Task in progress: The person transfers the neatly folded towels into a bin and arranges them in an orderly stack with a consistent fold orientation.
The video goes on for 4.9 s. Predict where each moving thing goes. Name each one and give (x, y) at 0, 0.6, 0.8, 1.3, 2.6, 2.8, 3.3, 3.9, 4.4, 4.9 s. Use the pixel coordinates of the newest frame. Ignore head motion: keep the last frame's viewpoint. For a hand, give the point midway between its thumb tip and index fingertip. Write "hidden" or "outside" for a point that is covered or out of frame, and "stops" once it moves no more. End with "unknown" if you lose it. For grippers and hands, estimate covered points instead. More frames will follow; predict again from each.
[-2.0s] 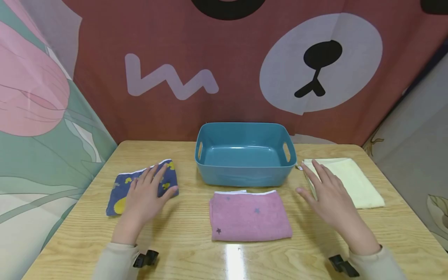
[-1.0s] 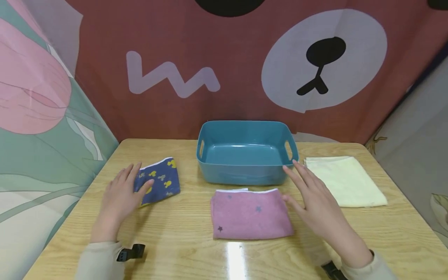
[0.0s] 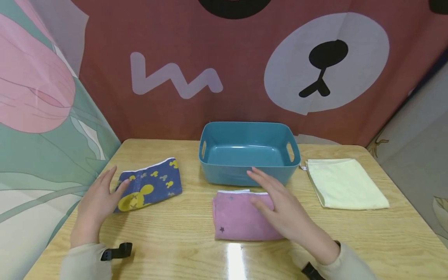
blue towel with yellow mouse print: (148, 184) (148, 184) (148, 184) (148, 184) (148, 187) (148, 186) (147, 187) (147, 191) stops
right hand: (251, 186) (219, 181) (206, 177) (181, 171) (175, 166) (178, 169) (176, 178) (174, 185) stops

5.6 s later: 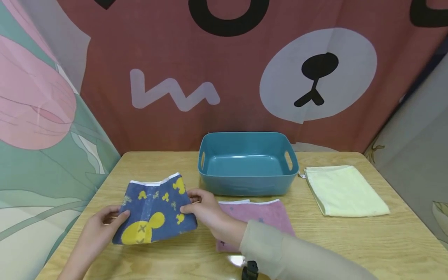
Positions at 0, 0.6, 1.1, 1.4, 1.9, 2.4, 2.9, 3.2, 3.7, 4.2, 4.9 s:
blue towel with yellow mouse print: (155, 212) (171, 220) (193, 226) (208, 225) (227, 225) (241, 225) (250, 221) (249, 215) (250, 201) (252, 186) (249, 168)
left hand: (127, 210) (143, 215) (165, 220) (180, 219) (199, 218) (211, 218) (217, 217) (216, 209) (215, 196) (215, 183) (214, 165)
right hand: (183, 203) (204, 215) (224, 222) (240, 220) (258, 220) (274, 220) (281, 216) (282, 209) (286, 196) (286, 182) (283, 164)

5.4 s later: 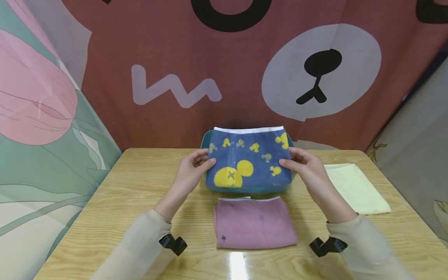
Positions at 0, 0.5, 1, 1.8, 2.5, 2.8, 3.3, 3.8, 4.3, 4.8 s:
blue towel with yellow mouse print: (249, 159) (249, 153) (251, 147) (251, 150) (251, 155) (245, 166) stops
left hand: (214, 155) (216, 149) (218, 143) (223, 146) (223, 151) (222, 151) (227, 155) (229, 165) (229, 178) (220, 196)
right hand: (285, 153) (284, 149) (283, 145) (282, 148) (280, 154) (281, 151) (282, 151) (287, 161) (290, 175) (293, 192)

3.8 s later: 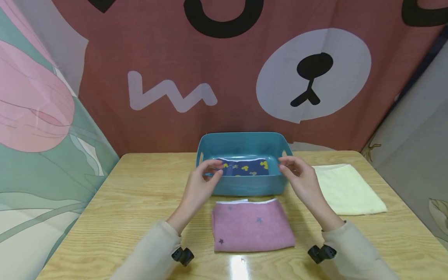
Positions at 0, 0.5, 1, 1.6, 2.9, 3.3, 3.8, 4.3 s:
left hand: (225, 167) (224, 180) (216, 199) (211, 212) (219, 223) (221, 227) (225, 229) (226, 232)
right hand: (281, 162) (285, 176) (288, 193) (293, 206) (287, 221) (283, 225) (281, 228) (281, 230)

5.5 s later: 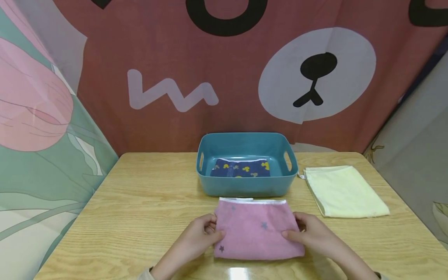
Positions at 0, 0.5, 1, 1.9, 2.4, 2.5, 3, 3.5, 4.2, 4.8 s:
pink towel with stars: (258, 230) (259, 228) (260, 225) (259, 220) (259, 217) (259, 216) (258, 210) (257, 203) (255, 194) (253, 185)
left hand: (225, 232) (227, 228) (227, 226) (225, 220) (224, 218) (224, 217) (222, 211) (221, 203) (220, 194) (220, 185)
right hand: (285, 229) (288, 224) (290, 220) (290, 216) (292, 213) (292, 212) (290, 207) (289, 201) (287, 193) (285, 183)

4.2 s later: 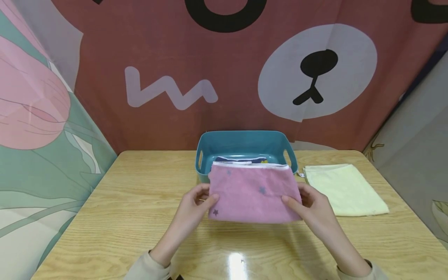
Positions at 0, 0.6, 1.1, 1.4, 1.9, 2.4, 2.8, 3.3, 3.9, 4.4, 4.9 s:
pink towel with stars: (254, 193) (253, 183) (250, 173) (250, 169) (250, 161) (250, 156) (248, 151) (246, 154) (245, 157) (246, 166) (246, 166)
left hand: (220, 193) (219, 184) (216, 172) (217, 167) (219, 160) (220, 154) (218, 149) (217, 153) (216, 154) (224, 155) (240, 159)
right hand: (286, 191) (284, 182) (283, 171) (282, 166) (281, 159) (282, 152) (280, 148) (277, 152) (279, 152) (282, 152) (297, 156)

